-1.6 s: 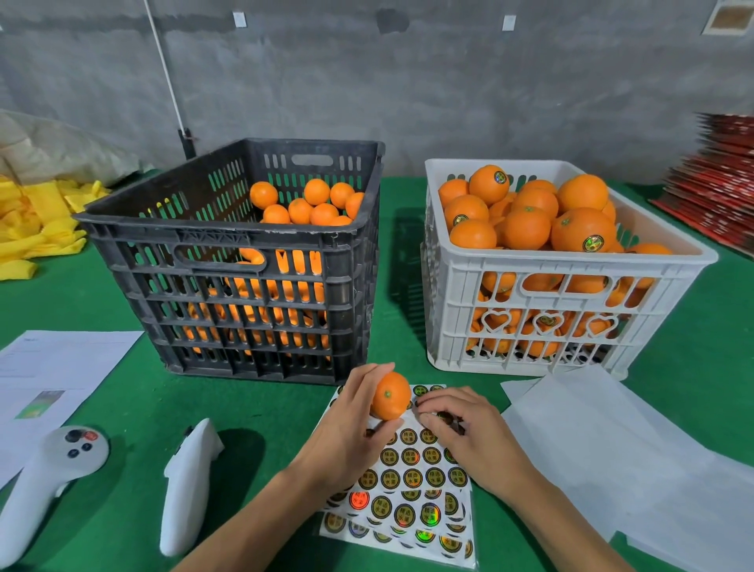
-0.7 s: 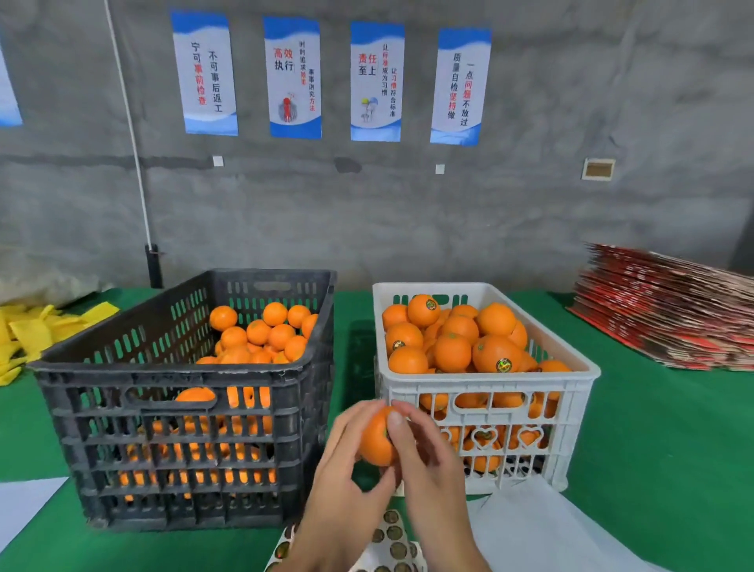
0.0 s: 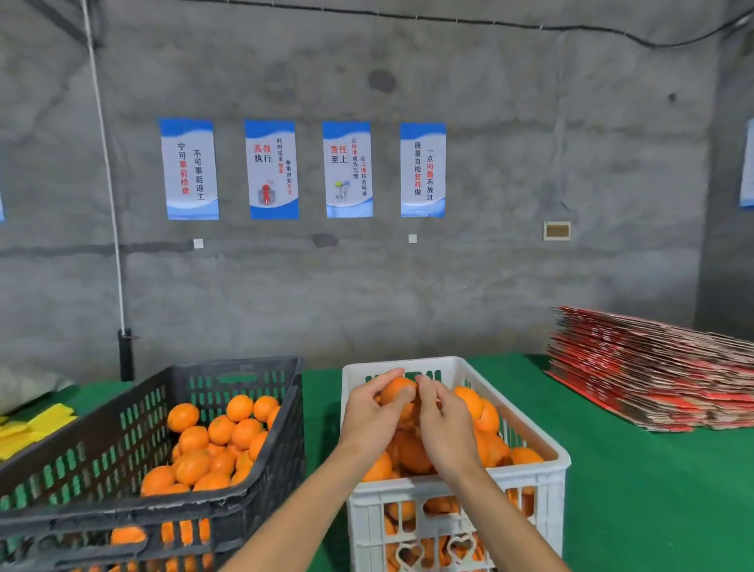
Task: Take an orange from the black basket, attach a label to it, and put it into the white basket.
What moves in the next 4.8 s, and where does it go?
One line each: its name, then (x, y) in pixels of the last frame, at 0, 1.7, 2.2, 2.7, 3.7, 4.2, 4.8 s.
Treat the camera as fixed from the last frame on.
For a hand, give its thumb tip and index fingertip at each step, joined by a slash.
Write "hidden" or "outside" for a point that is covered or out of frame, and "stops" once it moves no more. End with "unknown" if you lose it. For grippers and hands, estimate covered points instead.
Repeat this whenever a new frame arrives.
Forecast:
orange: hidden hidden hidden (223, 418) outside outside outside
right hand: (426, 376)/(408, 398) (193, 418)/(193, 444) (195, 420)/(195, 441) (228, 377)/(220, 394) outside outside outside

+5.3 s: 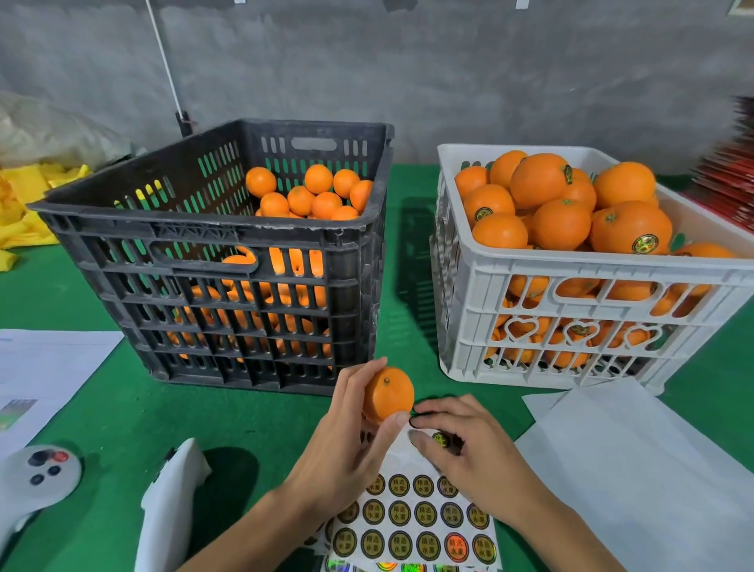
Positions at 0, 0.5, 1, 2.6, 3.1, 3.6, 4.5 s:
orange: (388, 394) (389, 397) (395, 400) hidden hidden hidden (684, 211)
round label: (415, 416) (415, 419) (412, 384) hidden hidden hidden hidden
left hand: (403, 414)/(389, 359) (405, 416)/(389, 362) (417, 425)/(405, 362) unknown
right hand: (410, 434)/(406, 416) (411, 430)/(406, 424) (419, 388)/(411, 378) (261, 174)/(276, 154) (269, 187)/(289, 192) (278, 167)/(286, 177) (439, 354)/(439, 311)

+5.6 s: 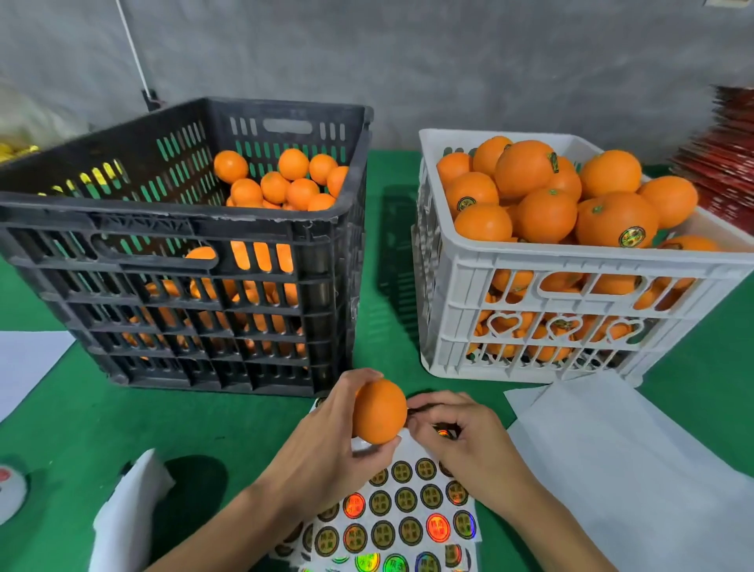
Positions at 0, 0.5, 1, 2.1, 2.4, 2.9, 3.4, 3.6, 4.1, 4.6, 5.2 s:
orange: (379, 410) (376, 418) (457, 281) hidden hidden hidden hidden hidden hidden hidden hidden
orange: hidden hidden hidden hidden hidden hidden (293, 88) (344, 105) (386, 314) (333, 385) (340, 396)
sheet of round labels: (395, 495) (394, 422) (394, 422) (394, 422) (394, 422) (394, 422) (394, 422) (394, 422) (394, 422) (394, 422) (394, 497)
left hand: (404, 447)/(384, 378) (410, 456)/(392, 385) (439, 308)/(478, 233) (205, 192)/(203, 151) (234, 171)/(235, 133) (295, 168)/(296, 158) (290, 90)/(302, 66) (345, 133)/(339, 38) (392, 365)/(379, 291) (352, 419)/(329, 369) (348, 421)/(332, 382)
right hand: (411, 423)/(402, 429) (395, 390)/(389, 393) (421, 296)/(472, 221) (261, 133)/(272, 101) (275, 147)/(282, 116) (309, 146)/(313, 127) (287, 49)/(282, 31) (327, 80)/(333, 17) (381, 349)/(401, 295) (354, 449)/(350, 406) (364, 439)/(359, 425)

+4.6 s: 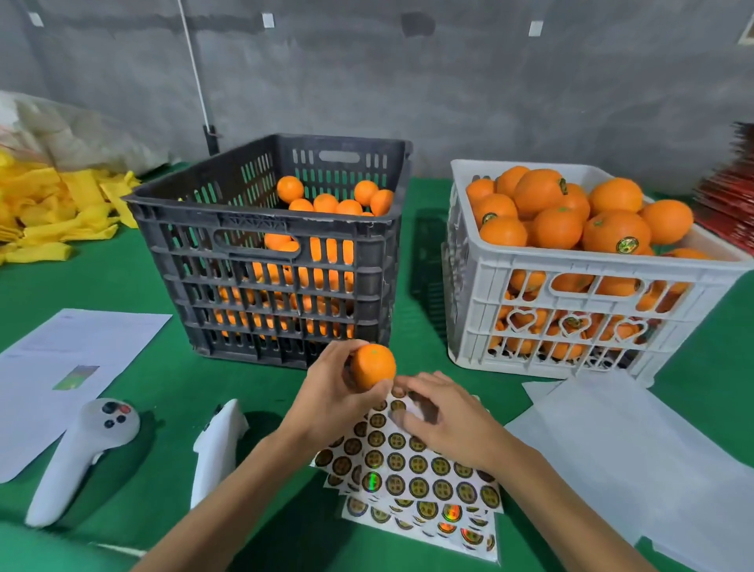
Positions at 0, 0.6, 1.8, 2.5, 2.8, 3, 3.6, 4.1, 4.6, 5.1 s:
orange: (372, 367) (379, 381) (544, 172) hidden hidden hidden (589, 194) stops
orange: (290, 189) (290, 189) (290, 189) (290, 189) (294, 188) (296, 188) (312, 152) (421, 158) (407, 348) (377, 375)
sheet of round labels: (424, 458) (419, 461) hidden hidden hidden hidden hidden (446, 448) (446, 448) (425, 449)
round label: hidden (402, 402) hidden hidden hidden hidden (591, 187) stops
left hand: (392, 383)/(373, 346) (389, 384)/(375, 358) (528, 171)/(565, 99) (330, 202)/(327, 163) (304, 198)/(308, 168) (296, 198)/(298, 171) (311, 162)/(323, 140) (435, 158)/(416, 121) (439, 361)/(423, 326) (400, 371)/(384, 349)
right hand: (393, 410)/(388, 380) (400, 406)/(395, 397) (565, 143)/(601, 128) (384, 146)/(384, 128) (357, 154)/(353, 133) (356, 150)/(355, 130) (361, 143)/(358, 123) (413, 182)/(442, 117) (409, 377)/(420, 324) (409, 391)/(414, 383)

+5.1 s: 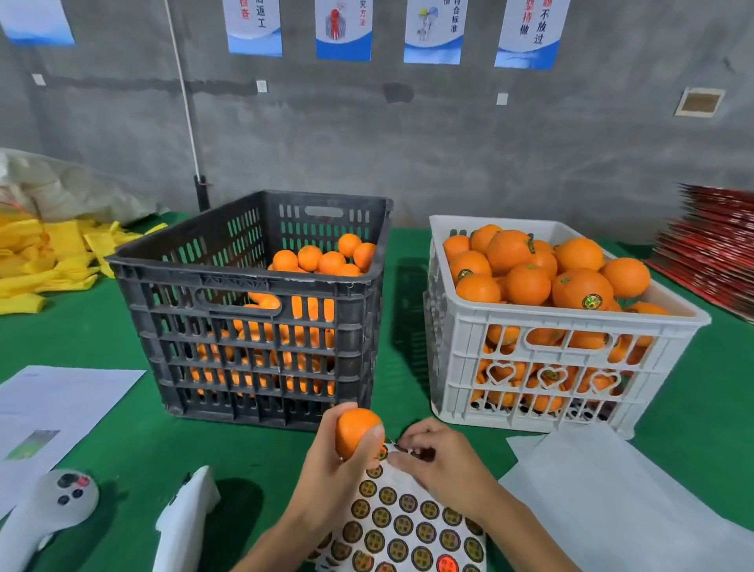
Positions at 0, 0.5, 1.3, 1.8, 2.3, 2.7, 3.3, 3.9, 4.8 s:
orange: (358, 433) (362, 440) (369, 441) (429, 345) (512, 291) (573, 253) stops
orange: hidden hidden hidden hidden hidden hidden hidden (372, 228) (345, 437)
round label: (398, 446) (393, 446) (411, 410) hidden hidden hidden hidden hidden hidden
left hand: (380, 430)/(364, 406) (380, 436)/(362, 405) (386, 434)/(372, 408) (445, 318)/(438, 299) (474, 164)/(486, 162) (336, 245)/(340, 228) (355, 295)/(349, 283) (379, 255)/(386, 199) (364, 435)/(339, 403)
right hand: (391, 451)/(396, 441) (387, 453)/(394, 440) (417, 409)/(409, 414) (409, 386)/(440, 317) (506, 207)/(525, 176) (358, 201)/(364, 181) (372, 213)/(363, 199) (377, 216)/(378, 192) (362, 502)/(368, 450)

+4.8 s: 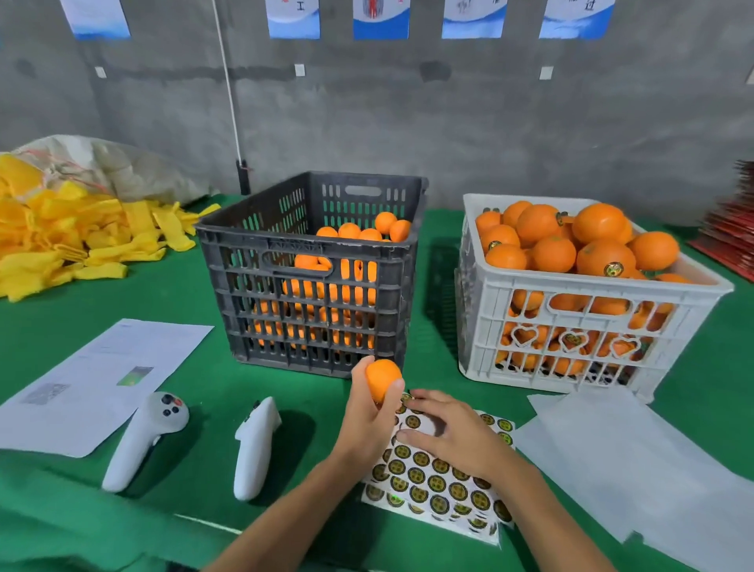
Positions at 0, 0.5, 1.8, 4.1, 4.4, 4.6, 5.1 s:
orange: (383, 381) (378, 377) (438, 306) hidden hidden hidden hidden
orange: hidden hidden hidden (448, 199) (431, 312) (409, 356) (408, 378)
sheet of round labels: (434, 467) (435, 463) (455, 413) (455, 413) (455, 413) (455, 413) (452, 404)
left hand: (399, 380)/(378, 354) (393, 376)/(374, 348) (463, 293)/(452, 295) unknown
right hand: (397, 432)/(402, 397) (412, 412)/(414, 394) (440, 343)/(450, 291) (464, 180)/(459, 171) (445, 303)/(438, 285) (434, 358)/(419, 354) (428, 406)/(427, 397)

